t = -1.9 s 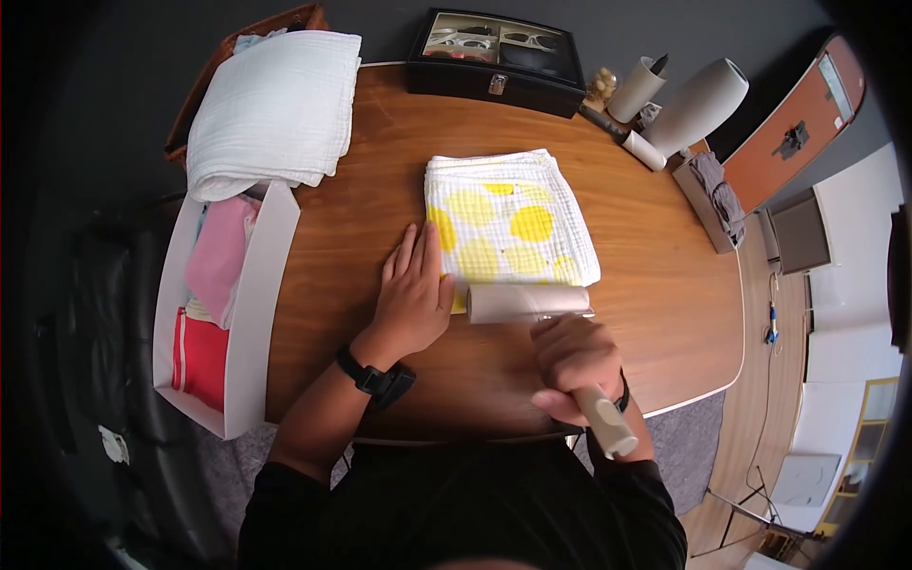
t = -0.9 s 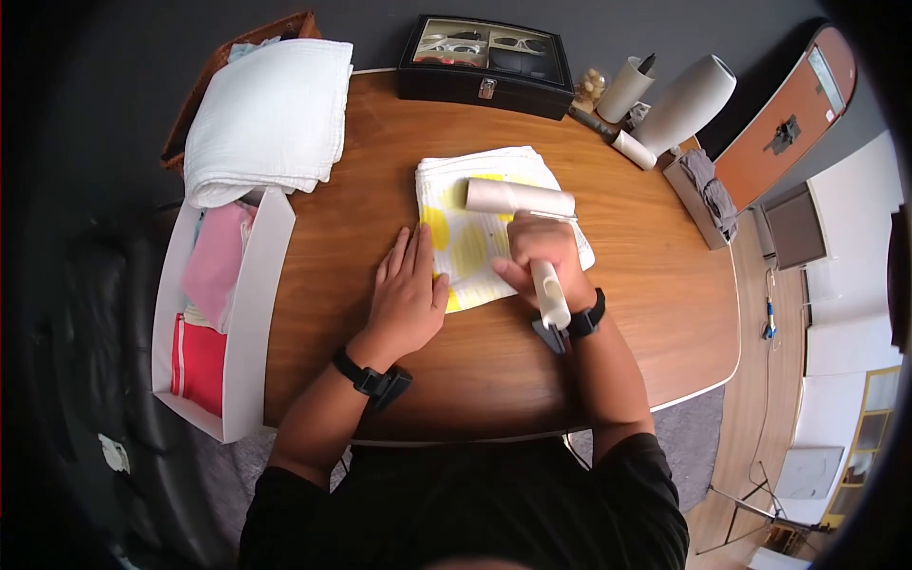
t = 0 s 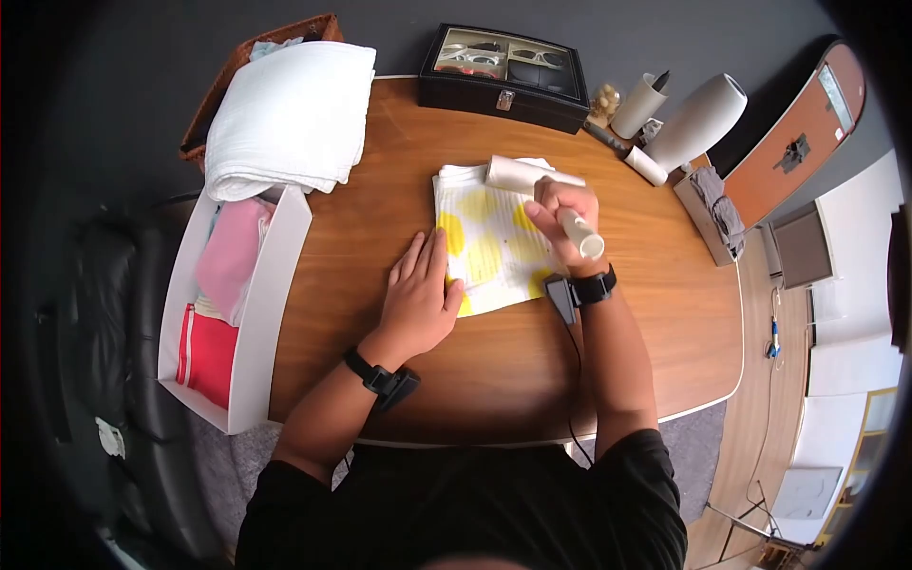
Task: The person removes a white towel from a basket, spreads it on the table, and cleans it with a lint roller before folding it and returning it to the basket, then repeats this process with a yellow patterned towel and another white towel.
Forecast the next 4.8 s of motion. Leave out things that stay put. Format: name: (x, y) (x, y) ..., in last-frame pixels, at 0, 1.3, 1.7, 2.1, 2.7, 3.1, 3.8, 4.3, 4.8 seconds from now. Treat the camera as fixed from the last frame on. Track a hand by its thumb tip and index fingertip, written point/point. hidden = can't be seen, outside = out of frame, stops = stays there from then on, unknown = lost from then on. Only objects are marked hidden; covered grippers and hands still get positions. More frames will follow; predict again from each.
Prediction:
large white lint roller: (530, 177) (529, 267) (519, 169) (529, 253) (505, 185) (502, 216) (493, 258) (475, 252) (476, 167)
yellow lemon-patterned towel: (506, 238) (508, 236) (503, 233) (505, 229) (500, 232) (500, 237) (495, 226) stops
left hand: (456, 284)/(438, 234) (457, 284)/(438, 235) (455, 282)/(437, 234) (456, 283)/(435, 234) (473, 298)/(433, 235) (478, 304)/(433, 236) (478, 304)/(426, 233) (479, 301)/(427, 233) (479, 295)/(430, 234)
right hand: (519, 213)/(558, 225) (520, 352)/(569, 351) (514, 204)/(552, 208) (551, 302)/(593, 308) (508, 240)/(551, 240) (507, 293)/(557, 286) (514, 343)/(559, 334) (491, 308)/(535, 308) (462, 234)/(503, 230)

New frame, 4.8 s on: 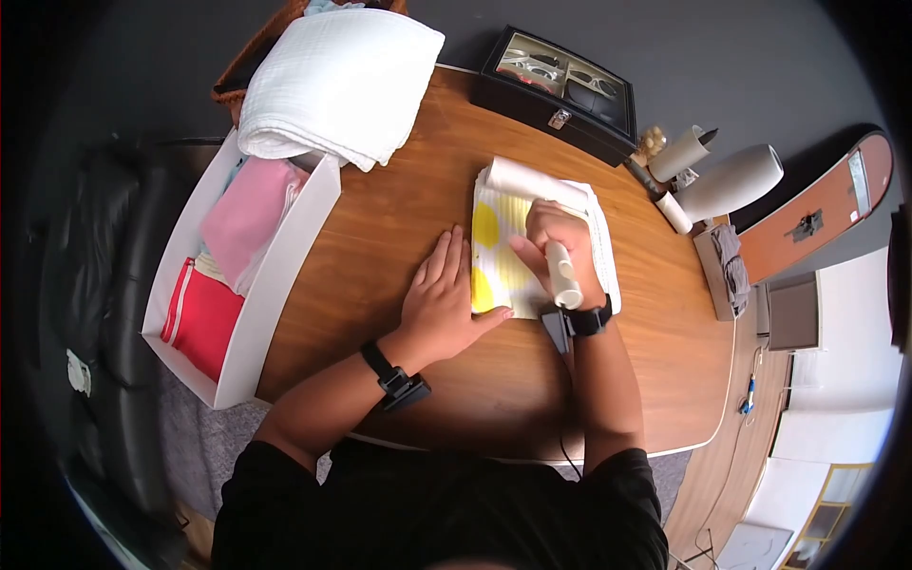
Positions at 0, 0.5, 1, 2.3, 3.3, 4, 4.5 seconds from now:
large white lint roller: (537, 185) (525, 211) (530, 211) (550, 310) (586, 309) (604, 246) (632, 292)
yellow lemon-patterned towel: (530, 245) (530, 243) (533, 244) (547, 248) (558, 249) (553, 246) (611, 285)
left hand: (505, 311)/(468, 239) (504, 311)/(477, 242) (503, 313)/(476, 243) (498, 315)/(480, 247) (502, 308)/(508, 262) (507, 298)/(511, 264) (559, 265)/(560, 236)
right hand: (508, 249)/(550, 255) (520, 273)/(562, 283) (527, 272)/(570, 283) (549, 401)/(594, 399) (578, 377)/(614, 383) (643, 293)/(641, 309) (717, 308)/(700, 314)

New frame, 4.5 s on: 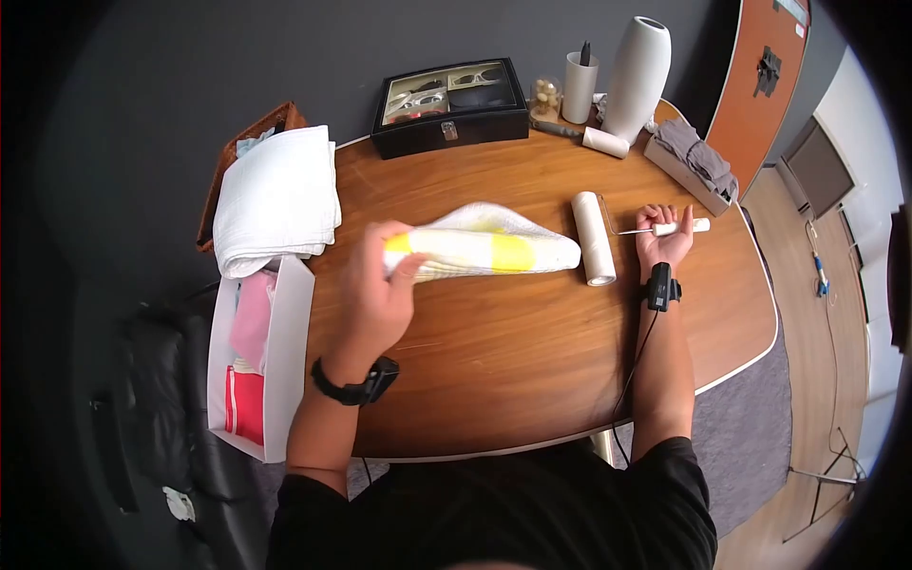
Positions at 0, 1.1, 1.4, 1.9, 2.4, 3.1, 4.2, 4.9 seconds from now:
large white lint roller: (594, 238) (497, 274) (459, 298) (471, 282) (458, 293) (444, 308) (493, 267) (468, 267)
yellow lemon-patterned towel: (482, 245) (452, 304) (442, 301) (441, 298) stops
left hand: (417, 254)/(406, 233) (393, 281)/(393, 269) (394, 294)/(387, 269) (395, 294)/(386, 281) (392, 283)/(383, 286) (388, 292)/(382, 293) (377, 286)/(380, 279) (374, 284)/(380, 278)
right hand: (690, 204)/(675, 220) (610, 165)/(606, 206) (527, 176)/(533, 214) (544, 164)/(548, 203) (525, 182)/(523, 213) (499, 214)/(500, 223) (553, 188)/(555, 203) (526, 193)/(529, 207)

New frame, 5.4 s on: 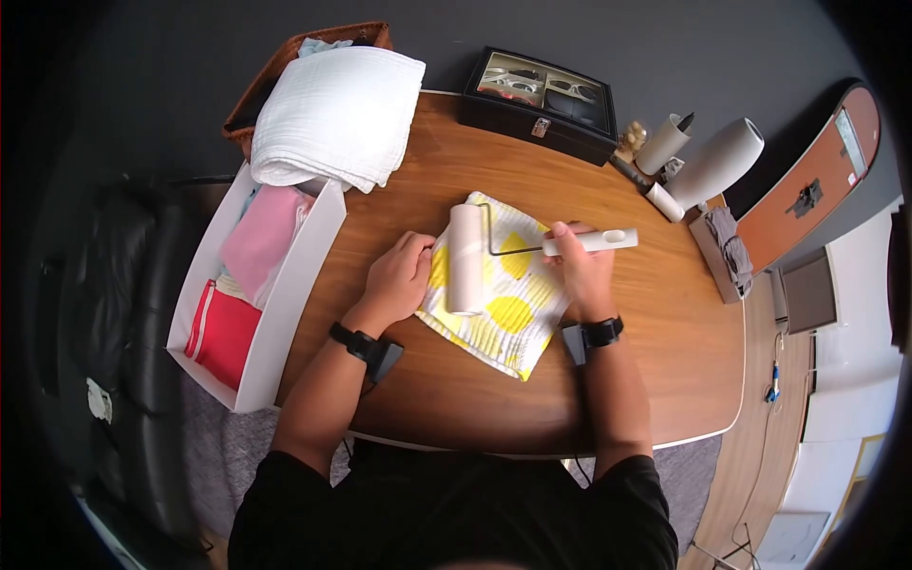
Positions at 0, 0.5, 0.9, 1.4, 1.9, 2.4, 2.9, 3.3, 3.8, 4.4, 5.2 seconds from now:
large white lint roller: (466, 258) (530, 261) (489, 287) (526, 302) (570, 305) (539, 291) (486, 262) (565, 273) (549, 264) (547, 262) (559, 273)
yellow lemon-patterned towel: (496, 285) (498, 284) (500, 286) (500, 287) (506, 295) (509, 296) (511, 294) (511, 294) (515, 296) (509, 296) (507, 298)
left hand: (428, 251)/(431, 244) (436, 253)/(432, 244) (432, 252)/(433, 245) (447, 260)/(435, 240) (458, 297)/(438, 232) (460, 302)/(445, 234) (460, 304)/(451, 237) (464, 305)/(453, 237) (474, 327)/(460, 237) (462, 251)/(433, 220) (457, 234)/(451, 223)
right hand: (560, 223)/(555, 235) (622, 236)/(616, 249) (590, 274)/(583, 287) (622, 280)/(615, 291) (658, 280)/(652, 287) (635, 273)/(628, 283) (580, 280)/(572, 274) (646, 272)/(639, 275) (633, 274)/(628, 267) (635, 275)/(629, 269) (663, 278)/(642, 285)

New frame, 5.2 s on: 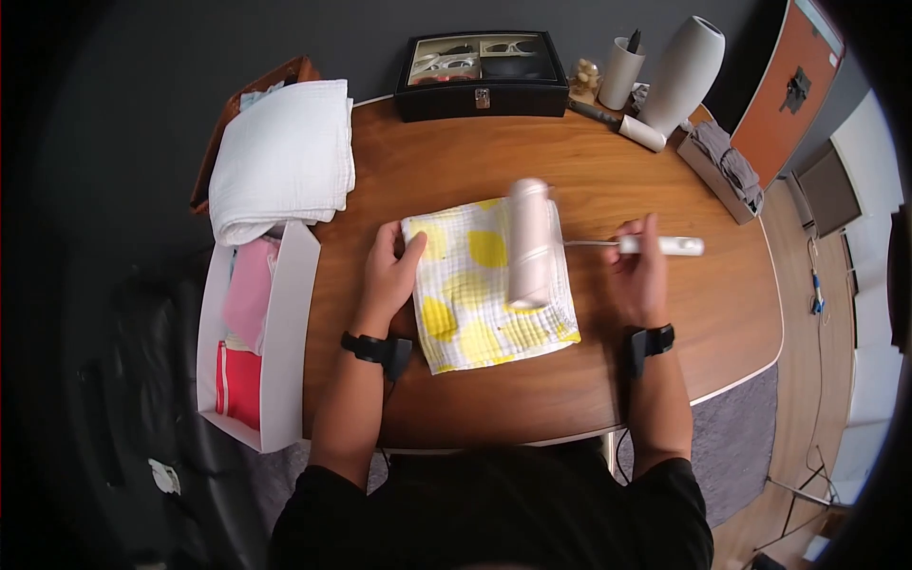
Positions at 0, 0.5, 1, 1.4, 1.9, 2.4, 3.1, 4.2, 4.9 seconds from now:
large white lint roller: (530, 244) (568, 271) (461, 294) (565, 271) (590, 266) (584, 268) (584, 269) (630, 255) (638, 254)
yellow lemon-patterned towel: (490, 284) (488, 284) (484, 285) (488, 287) (338, 99) (241, 123) (250, 115) (273, 126) (273, 126)
white muslin towel: (282, 158) (282, 158) (282, 158) (282, 158) (282, 158) (282, 158) (312, 154) (475, 219) (475, 222)
left hand: (419, 235)/(413, 224) (417, 231)/(411, 220) (415, 230)/(409, 221) (432, 244)/(411, 234) (235, 83)/(230, 84) (199, 155)/(209, 162) (261, 128)/(282, 117) (421, 239)/(415, 229) (550, 261)/(540, 233)
right hand: (648, 218)/(627, 232) (650, 224)/(645, 236) (549, 272)/(549, 276) (646, 223)/(641, 225) (661, 213)/(656, 218) (654, 210)/(649, 221) (655, 211)/(649, 225) (700, 217)/(695, 221) (711, 216)/(704, 223)

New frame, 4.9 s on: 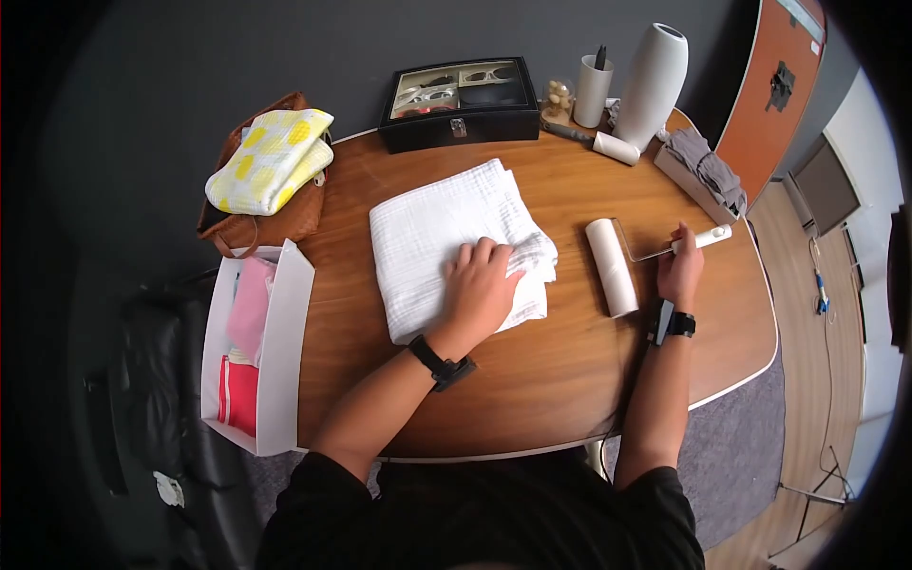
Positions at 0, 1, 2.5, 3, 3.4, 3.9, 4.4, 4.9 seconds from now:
large white lint roller: (613, 266) (640, 271) (602, 281) (602, 281) (602, 281) (602, 281) (602, 281) hidden
white muslin towel: (453, 245) (445, 275) (469, 273) (476, 273) (471, 273) (427, 269) (367, 242) (274, 312)
left hand: (519, 277)/(508, 252) (346, 283)/(319, 259) (359, 322)/(355, 303) (365, 323)/(361, 298) (339, 294)/(339, 283) (275, 206)/(277, 193) (114, 172)/(123, 153) unknown
right hand: (685, 223)/(680, 231) (722, 229)/(708, 242) (723, 334)/(718, 324) outside (589, 385)/(592, 353) (578, 261)/(579, 241) (728, 135)/(734, 123) unknown

